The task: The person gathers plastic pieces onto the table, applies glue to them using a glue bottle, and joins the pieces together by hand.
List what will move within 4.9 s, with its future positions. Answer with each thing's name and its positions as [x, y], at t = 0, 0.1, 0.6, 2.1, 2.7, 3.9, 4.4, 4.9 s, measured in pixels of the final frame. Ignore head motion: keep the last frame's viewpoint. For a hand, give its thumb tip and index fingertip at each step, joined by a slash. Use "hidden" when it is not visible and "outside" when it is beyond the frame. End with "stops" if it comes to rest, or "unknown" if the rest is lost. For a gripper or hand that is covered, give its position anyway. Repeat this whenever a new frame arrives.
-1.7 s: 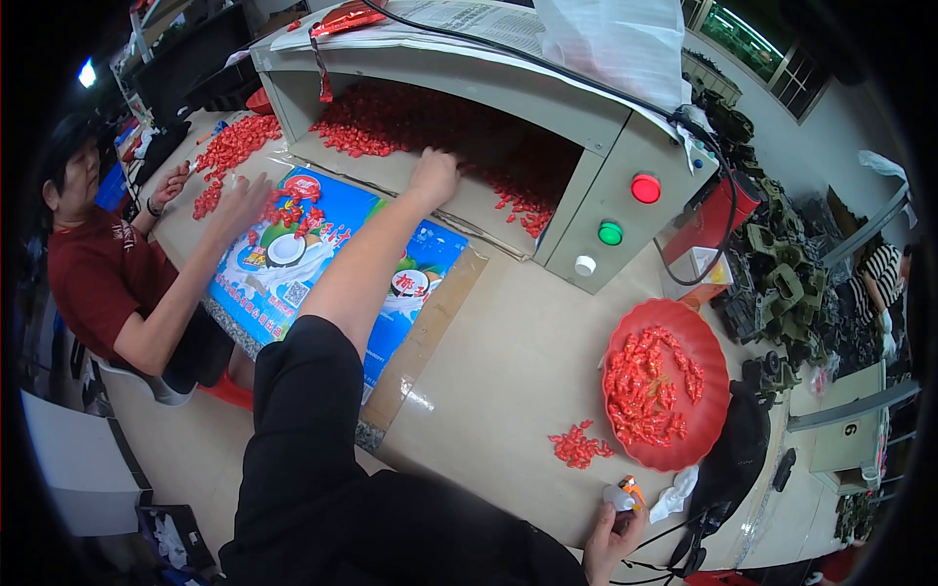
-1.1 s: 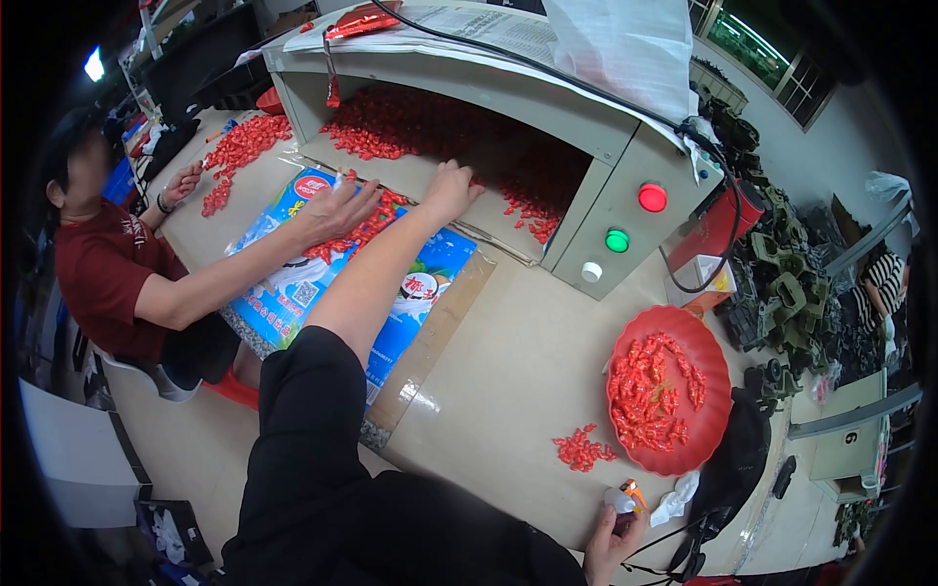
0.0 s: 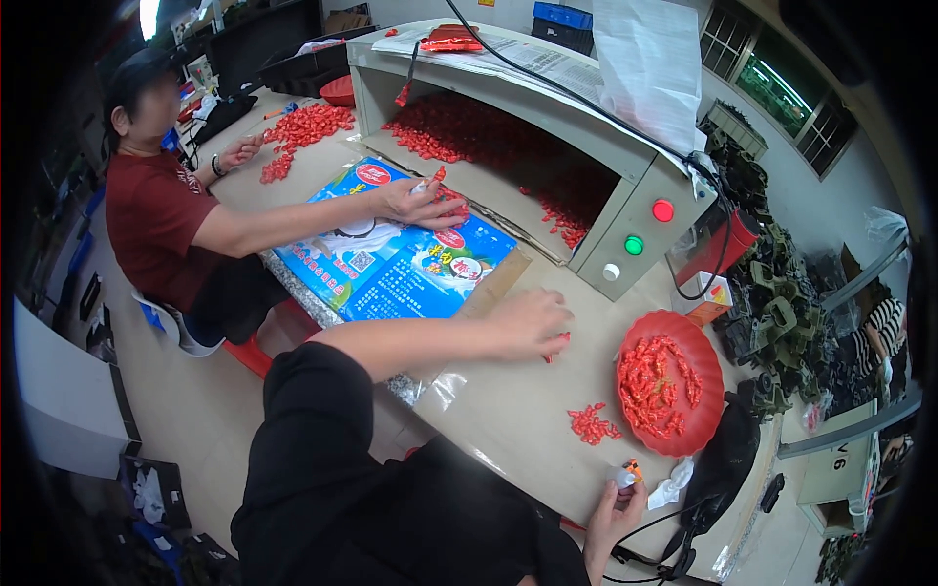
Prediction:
white glue bottle with yellow nozzle: [624, 478] [624, 478] [624, 478] [624, 478] [624, 478] [626, 487] [593, 482] [603, 472]
large handful of red plastic pieces: [448, 202] [448, 202] [447, 211] [519, 336] [565, 347] [548, 360] stops
red plastic body piece: hidden hidden hidden hidden hidden [583, 377] [557, 462] [554, 445]
left hand: [560, 339]/[556, 322] [502, 289]/[502, 279] [451, 187]/[429, 176] [575, 316]/[578, 313] [552, 377]/[567, 313] [563, 387]/[572, 381] [550, 471]/[563, 454] [550, 459]/[560, 438]
right hand: [612, 488]/[632, 479] [612, 489]/[631, 482] [617, 488]/[635, 482] [608, 488]/[629, 477] [607, 487]/[628, 479] [617, 490]/[635, 476] [599, 486]/[600, 451] [600, 480]/[613, 453]

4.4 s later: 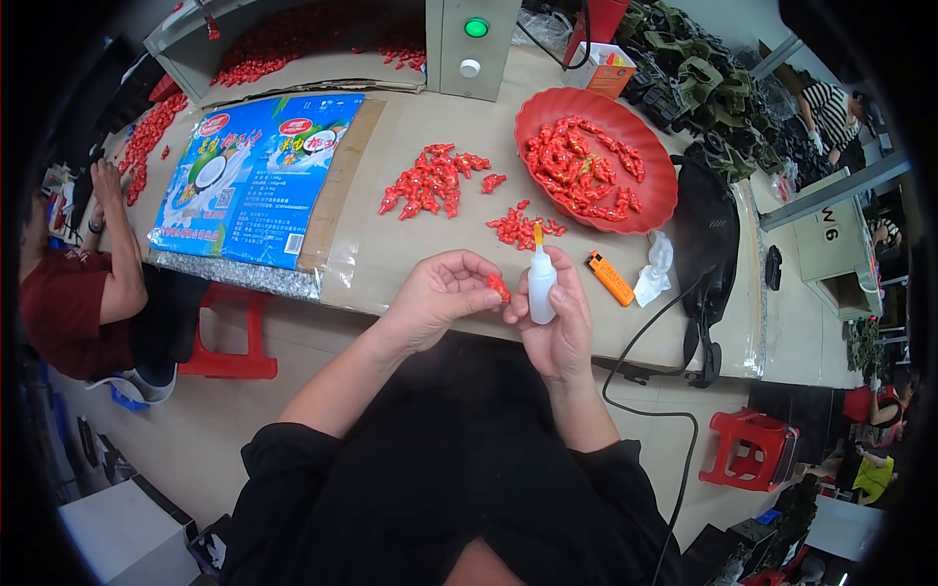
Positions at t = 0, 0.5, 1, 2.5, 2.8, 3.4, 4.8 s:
white glue bottle with yellow nozzle: [542, 284] [552, 270] [571, 265] [552, 290] stops
red plastic body piece: [498, 286] [487, 269] [492, 262] [491, 259] [490, 259] [490, 259] hidden
left hand: [494, 298]/[502, 274] [490, 286]/[491, 257] [491, 281]/[493, 253] [486, 273]/[487, 254] stops
right hand: [558, 291]/[543, 252] [557, 284]/[561, 250] [584, 268]/[581, 252] [532, 300]/[562, 280] [533, 299]/[563, 278] [532, 299]/[562, 278] [541, 290]/[560, 276]

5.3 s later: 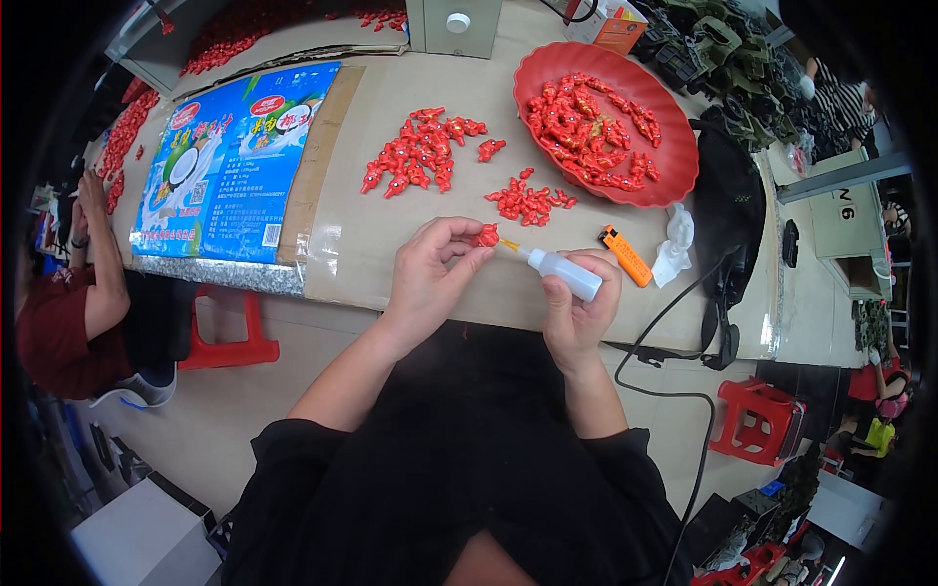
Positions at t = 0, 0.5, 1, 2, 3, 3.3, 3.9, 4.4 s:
white glue bottle with yellow nozzle: [566, 272] [565, 272] [564, 272] [576, 271] [600, 253] stops
red plastic body piece: [487, 234] [485, 235] [485, 235] [484, 233] [480, 227] [472, 221] [465, 217] [485, 251]
small red plastic tip piece: hidden hidden hidden hidden hidden hidden [499, 229] [522, 244]
right hand: [546, 280]/[576, 260] [542, 278]/[576, 259] [541, 278]/[575, 259] [558, 273]/[586, 257] [564, 255]/[569, 241] [546, 225]/[555, 194] [505, 239]/[516, 226] [533, 251]/[526, 240]

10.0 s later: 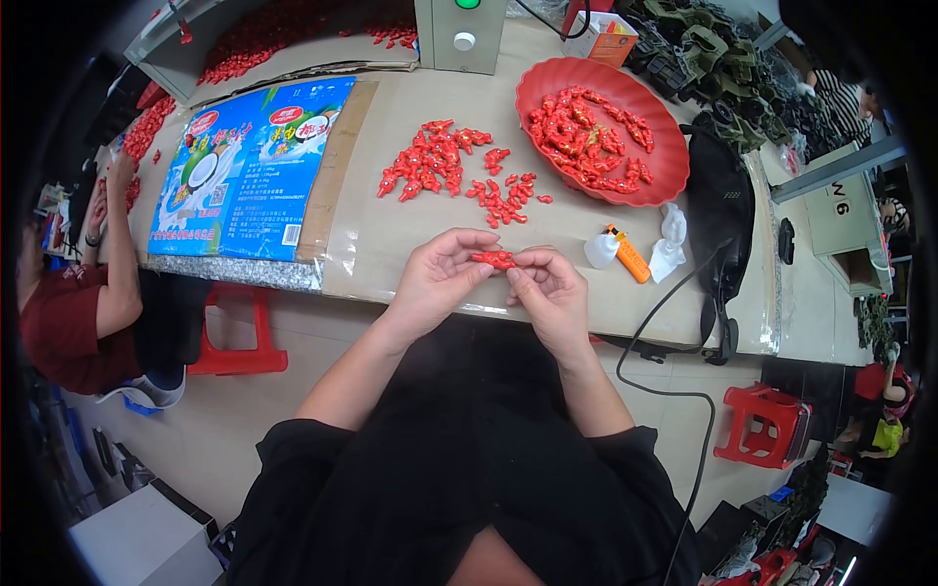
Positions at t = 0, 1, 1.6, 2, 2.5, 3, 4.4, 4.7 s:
white glue bottle with yellow nozzle: [601, 249] [601, 249] [594, 257] [591, 235] [580, 252] [571, 262] stops
red plastic body piece: hidden hidden [481, 229] [500, 236] stops
left hand: [491, 269]/[496, 238] [485, 182]/[483, 162] [475, 245]/[479, 215] [499, 251]/[506, 225] [490, 254]/[500, 224] [492, 255]/[504, 228] [493, 256]/[498, 230] [492, 257]/[496, 228]
right hand: [515, 273]/[515, 263] [613, 273]/[639, 260] [597, 268]/[602, 240] [602, 235]/[599, 220] [578, 255]/[587, 239] [566, 269]/[577, 252] stops

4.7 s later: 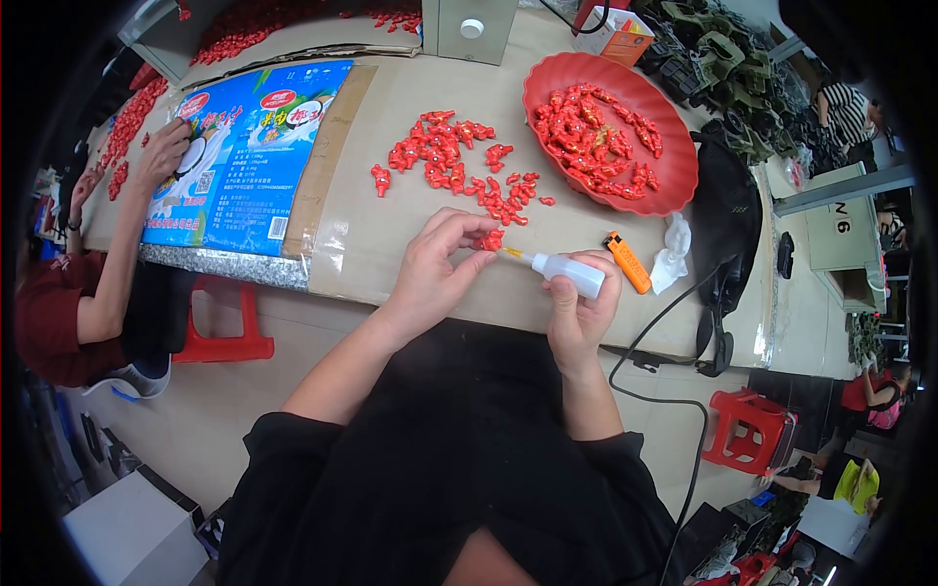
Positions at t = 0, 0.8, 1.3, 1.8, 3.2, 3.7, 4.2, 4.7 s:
white glue bottle with yellow nozzle: [570, 272] [564, 270] [590, 266] [600, 247] stops
red plastic body piece: [491, 240] [491, 240] [491, 239] [483, 224] [497, 279] stops
left hand: [489, 258]/[494, 228] [494, 257]/[496, 228] [491, 257]/[495, 227] [478, 242]/[487, 207] [487, 276]/[500, 268] unknown
right hand: [559, 278]/[578, 261] [551, 276]/[572, 260] [586, 271]/[599, 253] [593, 257]/[617, 243] [534, 279]/[525, 270] [520, 287]/[516, 280] [513, 289]/[510, 282] [510, 286]/[507, 282]

